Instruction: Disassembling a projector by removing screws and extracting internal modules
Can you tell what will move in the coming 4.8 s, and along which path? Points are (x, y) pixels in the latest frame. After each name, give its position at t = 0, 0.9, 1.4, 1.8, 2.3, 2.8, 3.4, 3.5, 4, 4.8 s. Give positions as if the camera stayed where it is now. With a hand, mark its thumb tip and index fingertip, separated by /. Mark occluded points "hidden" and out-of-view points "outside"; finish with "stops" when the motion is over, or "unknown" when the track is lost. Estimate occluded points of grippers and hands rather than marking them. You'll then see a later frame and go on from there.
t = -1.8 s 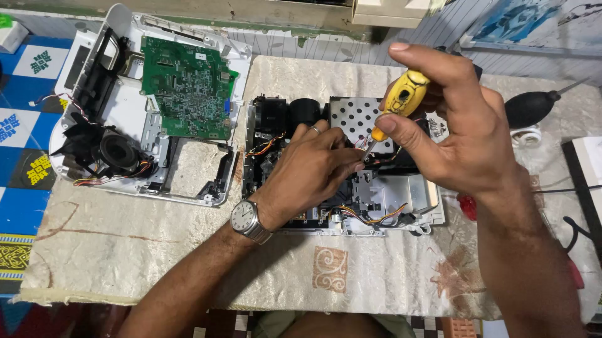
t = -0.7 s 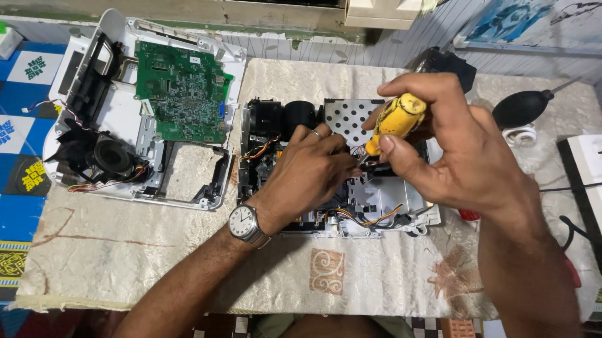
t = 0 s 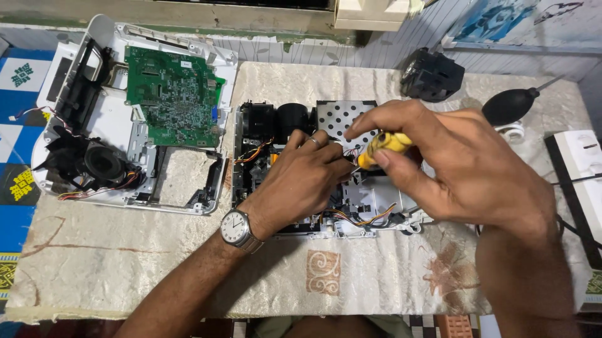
yellow-handled screwdriver: (373, 152) (375, 143) (383, 137) (393, 134) (378, 152) (383, 145) (381, 142) (380, 149) (393, 135) (459, 136)
left hand: (341, 177)/(344, 174) (340, 179)/(345, 172) (352, 179)/(351, 171) (353, 179)/(358, 166) (356, 175)/(349, 172) (338, 178)/(352, 171) (338, 177)/(350, 173) (348, 178)/(348, 173) (348, 176)/(351, 164) (335, 232)/(341, 177)
right hand: (380, 157)/(362, 120) (374, 147)/(386, 121) (347, 156)/(406, 122) (365, 153)/(411, 119) (369, 189)/(382, 124) (381, 160)/(405, 125) (375, 180)/(385, 110) (380, 166)/(378, 130) (369, 150)/(390, 114) (465, 143)/(502, 139)

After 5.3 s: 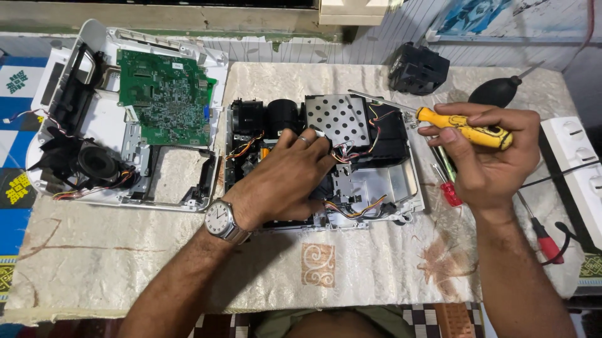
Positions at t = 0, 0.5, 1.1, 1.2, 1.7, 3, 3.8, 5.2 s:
yellow-handled screwdriver: (437, 119) (455, 113) (391, 127) (388, 124) (401, 124) (399, 124) (397, 126) (401, 124)
left hand: (322, 208)/(327, 169) (329, 194)/(320, 176) (291, 145)/(297, 122) (282, 136)/(289, 115) (259, 122)/(259, 114) (270, 153)/(257, 150) (251, 133)/(254, 136) (291, 147)/(281, 146)
right hand: (449, 125)/(479, 121) (469, 128)/(489, 126) (398, 161)/(397, 161) (399, 160)/(394, 160) (404, 159)/(407, 160) (399, 162)/(404, 161) (397, 164)/(402, 163) (402, 161)/(406, 161)

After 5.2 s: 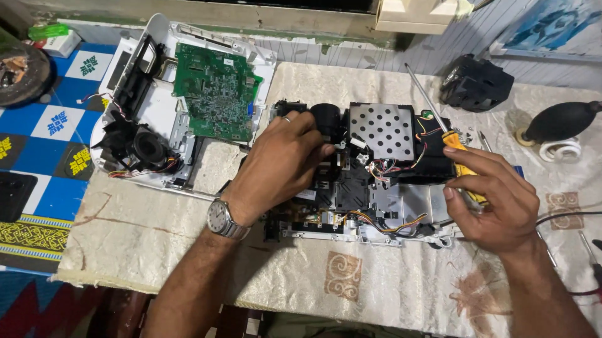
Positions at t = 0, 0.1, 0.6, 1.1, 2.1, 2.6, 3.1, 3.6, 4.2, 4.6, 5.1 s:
yellow-handled screwdriver: (453, 143) (454, 142) (455, 144) (459, 144) (470, 141) (464, 141) (463, 142) (464, 140) (463, 141) (463, 139) (459, 142)
left hand: (332, 153)/(321, 152) (334, 150)/(317, 153) (343, 157)/(331, 161) (347, 154)/(330, 160) (357, 179)/(371, 164) (378, 167)/(366, 165) (375, 161)/(365, 164) (376, 155)/(371, 154) (380, 147)/(371, 151) (372, 159)/(369, 151) (361, 159)/(358, 149)
right hand: (449, 183)/(453, 183) (450, 182)/(454, 182) (450, 185)/(454, 184) (455, 188)/(460, 184) (470, 183)/(473, 180) stops

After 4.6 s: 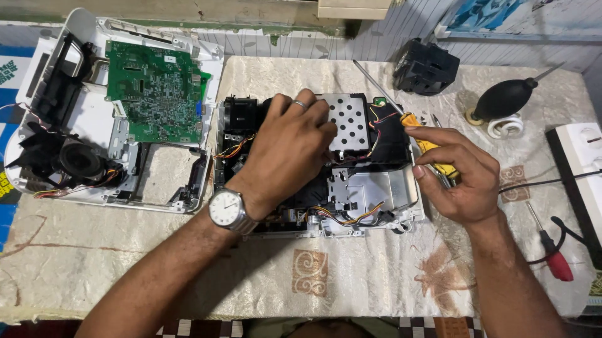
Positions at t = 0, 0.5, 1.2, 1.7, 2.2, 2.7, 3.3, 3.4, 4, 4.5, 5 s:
yellow-handled screwdriver: (411, 123) (408, 126) (450, 141) (439, 129) (441, 127) (395, 132) (380, 143) (385, 144) (390, 160) (390, 150) (399, 139)
left hand: (328, 151)/(323, 143) (316, 152)/(312, 142) (309, 165)/(314, 147) (308, 142)/(292, 73) (307, 81)/(269, 112) (320, 119)/(272, 113) (326, 131)/(271, 118) (323, 139)/(268, 110) (325, 141)/(254, 102) (324, 132)/(261, 112) (326, 132)/(277, 112)
right hand: (416, 165)/(420, 162) (419, 167)/(421, 164) (486, 159)/(509, 156) (457, 154)/(482, 149) (463, 150)/(483, 143) (397, 169)/(400, 177) (390, 178)/(391, 180) (395, 182)/(395, 185) (401, 196)/(402, 201) (404, 188)/(401, 192) (405, 176)/(407, 181)

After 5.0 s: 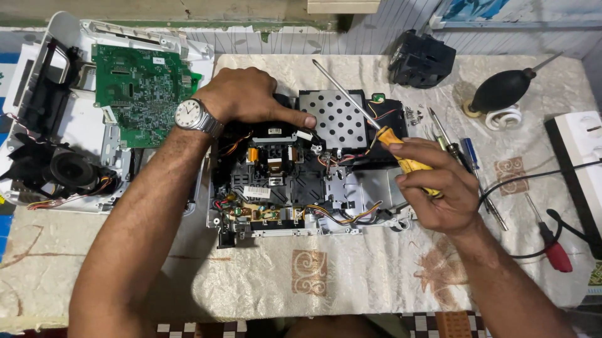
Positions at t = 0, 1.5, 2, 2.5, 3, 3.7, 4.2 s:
yellow-handled screwdriver: (389, 139) (449, 128) (427, 106) (414, 97) (389, 91) (372, 103) (391, 145)
left hand: (316, 133)/(268, 114) (316, 147)/(313, 150) (332, 153)/(325, 150) (339, 150)/(328, 157) (338, 148)/(326, 155) (342, 150)/(331, 160) (327, 158)/(324, 155)
right hand: (396, 177)/(398, 181) (489, 100)/(516, 74) (461, 61)/(484, 40) (435, 54)/(456, 30) (401, 46)/(416, 24) (370, 84)/(385, 41) (382, 150)/(404, 114)

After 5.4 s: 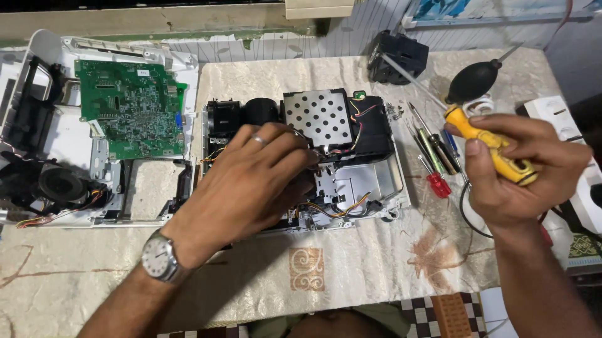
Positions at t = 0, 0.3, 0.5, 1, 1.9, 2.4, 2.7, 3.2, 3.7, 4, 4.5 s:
yellow-handled screwdriver: (463, 124) (429, 146) (412, 145) (405, 145) (410, 180) (405, 181) (405, 181) hidden hidden hidden hidden
left hand: (299, 195)/(306, 162) (241, 161)/(236, 147) (173, 140)/(185, 120) (179, 141)/(192, 124) (184, 171)/(203, 139) (187, 172)/(205, 140) (180, 168)/(194, 139) (182, 146)/(188, 141) (209, 150)/(208, 144) (170, 143)/(189, 137) (172, 145)/(189, 135)
right hand: (472, 136)/(519, 148) (429, 171)/(448, 181) (413, 168)/(424, 174) (411, 165)/(417, 167) (406, 178)/(403, 171) (406, 163)/(412, 165) (405, 148)/(414, 142) (380, 146)/(390, 126) (383, 149)/(395, 130) (389, 150)/(401, 132) (384, 158)/(385, 140)

